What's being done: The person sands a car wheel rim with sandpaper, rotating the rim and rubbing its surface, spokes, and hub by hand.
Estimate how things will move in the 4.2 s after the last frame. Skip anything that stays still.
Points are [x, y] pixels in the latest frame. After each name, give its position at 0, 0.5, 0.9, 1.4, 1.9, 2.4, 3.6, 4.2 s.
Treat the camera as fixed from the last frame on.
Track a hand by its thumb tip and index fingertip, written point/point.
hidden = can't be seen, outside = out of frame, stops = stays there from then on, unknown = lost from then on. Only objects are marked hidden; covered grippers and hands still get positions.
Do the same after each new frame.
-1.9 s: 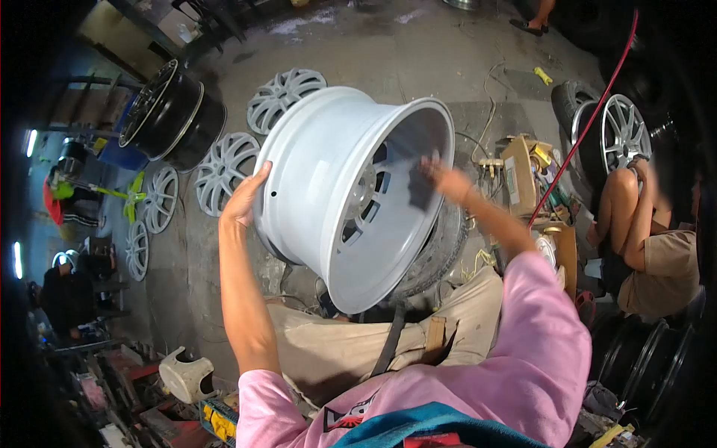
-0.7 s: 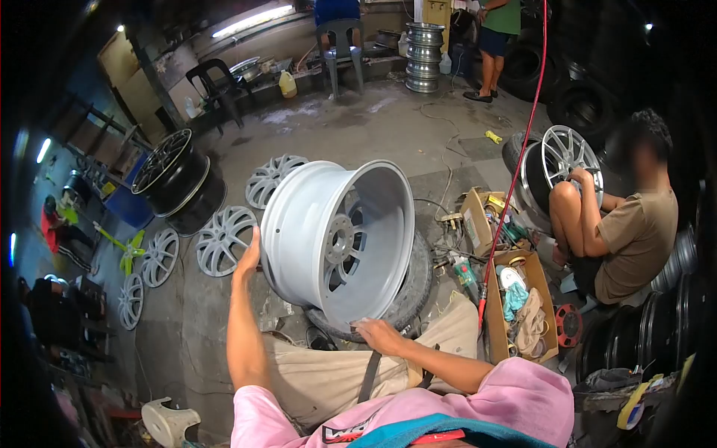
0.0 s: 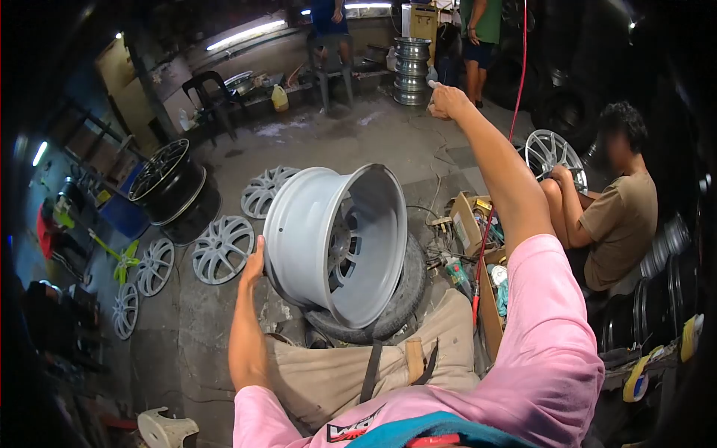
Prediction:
tan sandpaper piece: [362, 313] [362, 313] [362, 313] [362, 313] [362, 313] [355, 321] [421, 320] [438, 318]
left hand: [259, 236]/[273, 254] [259, 236]/[273, 256] [260, 237]/[273, 257] [260, 236]/[272, 257] [263, 244]/[268, 255] [272, 219]/[272, 237] [386, 188]/[377, 176] [457, 251]/[448, 248]
right hand: [435, 104]/[439, 98] [425, 102]/[427, 98] [424, 106]/[429, 105] [427, 112]/[425, 103] [379, 295]/[373, 295] [359, 322]/[353, 316] [428, 318]/[422, 320] [444, 314]/[433, 314]

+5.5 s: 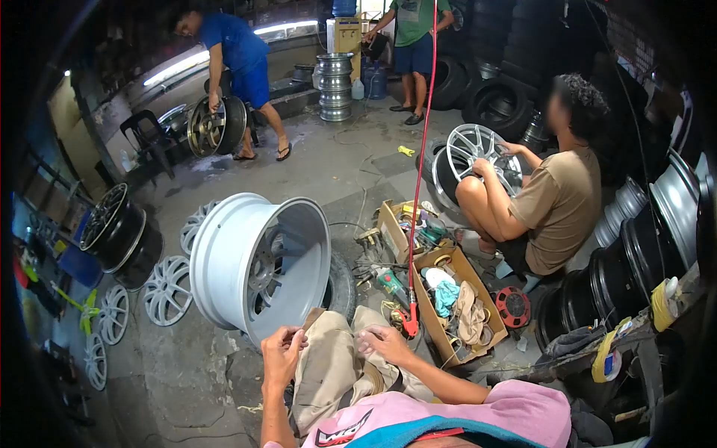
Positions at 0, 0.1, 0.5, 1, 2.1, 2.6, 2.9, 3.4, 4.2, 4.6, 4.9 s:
tan sandpaper piece: [311, 319] [310, 321] [233, 362] [249, 443] hidden hidden hidden hidden hidden hidden hidden
left hand: [299, 332]/[301, 332] [302, 333]/[302, 333] [227, 378]/[230, 382] outside outside outside outside [185, 343]/[189, 349] [182, 256]/[175, 262] [193, 245]/[190, 263] [201, 236]/[201, 248]
right hand: [363, 334]/[357, 335] [360, 336]/[354, 337] [355, 344]/[350, 347] [349, 326]/[343, 326] [317, 300]/[316, 296] [327, 301]/[325, 297] [342, 305]/[344, 300] [377, 317]/[377, 317] [376, 344]/[377, 342] [364, 341]/[365, 339] [341, 320]/[341, 321]

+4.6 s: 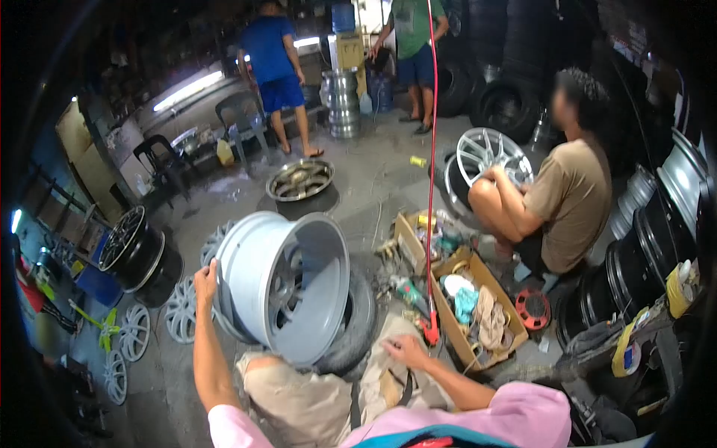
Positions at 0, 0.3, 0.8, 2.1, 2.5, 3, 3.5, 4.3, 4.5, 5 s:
light grey wheel rim: [281, 286] [282, 287] [284, 287] [283, 294] [279, 297] [303, 282] [303, 281] [308, 283] [308, 286] [296, 291]
left hand: [213, 263]/[211, 281] [221, 255]/[221, 266] [221, 259]/[221, 272] [237, 315]/[242, 338] [203, 285]/[223, 283] [232, 238]/[252, 256] [237, 238]/[250, 255] [270, 218]/[262, 213] [294, 222]/[282, 216] [301, 254]/[287, 223]
right hand: [384, 349]/[386, 348] [361, 331]/[361, 331] [284, 307]/[284, 300] [296, 282]/[310, 285] [296, 288]/[313, 291] [344, 274]/[353, 286] [345, 259]/[348, 253] [403, 246]/[402, 222] [448, 289]/[451, 270] [454, 421]/[456, 420]

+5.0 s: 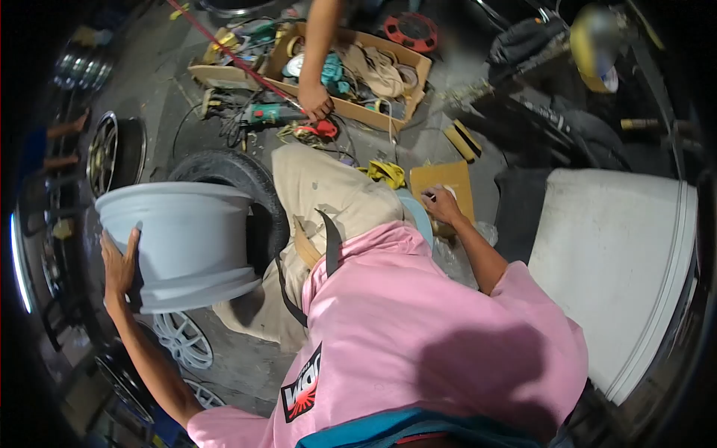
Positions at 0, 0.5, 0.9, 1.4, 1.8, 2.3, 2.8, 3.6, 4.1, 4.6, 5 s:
light grey wheel rim: [179, 246] [150, 251] [157, 249] [154, 254] [150, 259] [150, 267] [156, 265] [150, 284] [151, 274] [154, 262] [154, 259]
left hand: [134, 235]/[104, 233] [114, 301]/[100, 292] [125, 311]/[116, 310] [123, 305]/[118, 304] [121, 305]/[116, 306] [132, 325]/[133, 314] [257, 356]/[266, 350] [275, 343]/[282, 338] [153, 399]/[151, 387] [115, 242]/[101, 259] [123, 236]/[103, 260]
right hand: [425, 197]/[426, 194] [418, 167]/[423, 166] [293, 141]/[292, 138] [230, 189]/[229, 183] [241, 188]/[242, 184] [143, 242]/[125, 235] [107, 278]/[101, 260] [143, 278]/[118, 265] [301, 146]/[314, 153] [369, 202]/[376, 200] [369, 202]/[375, 199]

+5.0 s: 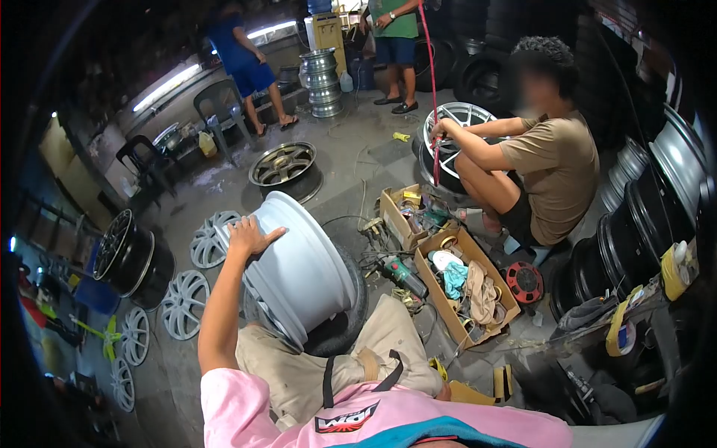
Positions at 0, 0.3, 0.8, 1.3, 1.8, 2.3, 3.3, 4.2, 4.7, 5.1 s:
left hand: [284, 233]/[249, 218] [284, 231]/[251, 218] [286, 230]/[253, 217] [285, 229]/[252, 214] [287, 233]/[255, 214] [255, 213]/[254, 209] [252, 209]/[244, 221] [254, 273]/[250, 284] [234, 277]/[238, 277] [252, 291]/[246, 280]
right hand: [413, 376]/[417, 378] [414, 379]/[419, 381] [416, 385]/[421, 386] [417, 385]/[422, 385] [415, 390]/[420, 390] [411, 376]/[416, 377] [437, 258]/[442, 257] [452, 274]/[449, 278] [450, 239]/[456, 241] [395, 233]/[400, 232]

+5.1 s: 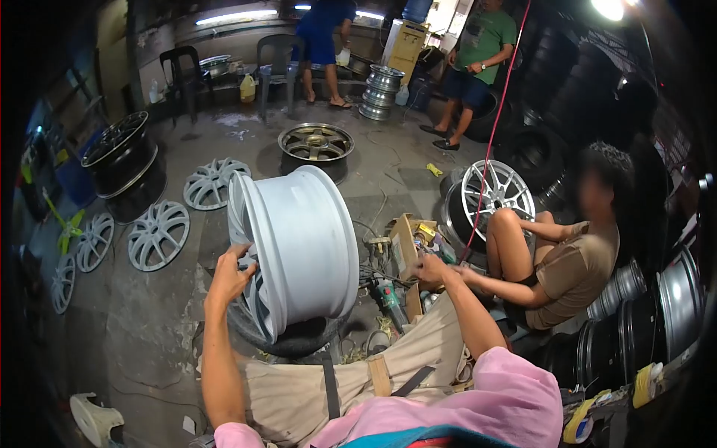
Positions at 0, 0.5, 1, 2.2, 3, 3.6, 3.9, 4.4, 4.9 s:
round whitish sanding disc: hidden hidden hidden [295, 441] [295, 441] [295, 441] [286, 438] outside hidden
left hand: [251, 262]/[249, 247] [246, 256]/[239, 247] [169, 332]/[185, 344] outside [295, 424]/[291, 428] [310, 441]/outside [284, 445]/[285, 447] outside [175, 353]/[188, 350]
right hand: [413, 262]/[416, 263] [409, 256]/[416, 259] [367, 290]/[380, 291] [316, 377]/[310, 373] [303, 402]/[303, 400] [305, 401]/[307, 398] [301, 400]/[303, 396] [289, 394]/[290, 390] [344, 352]/[344, 345]

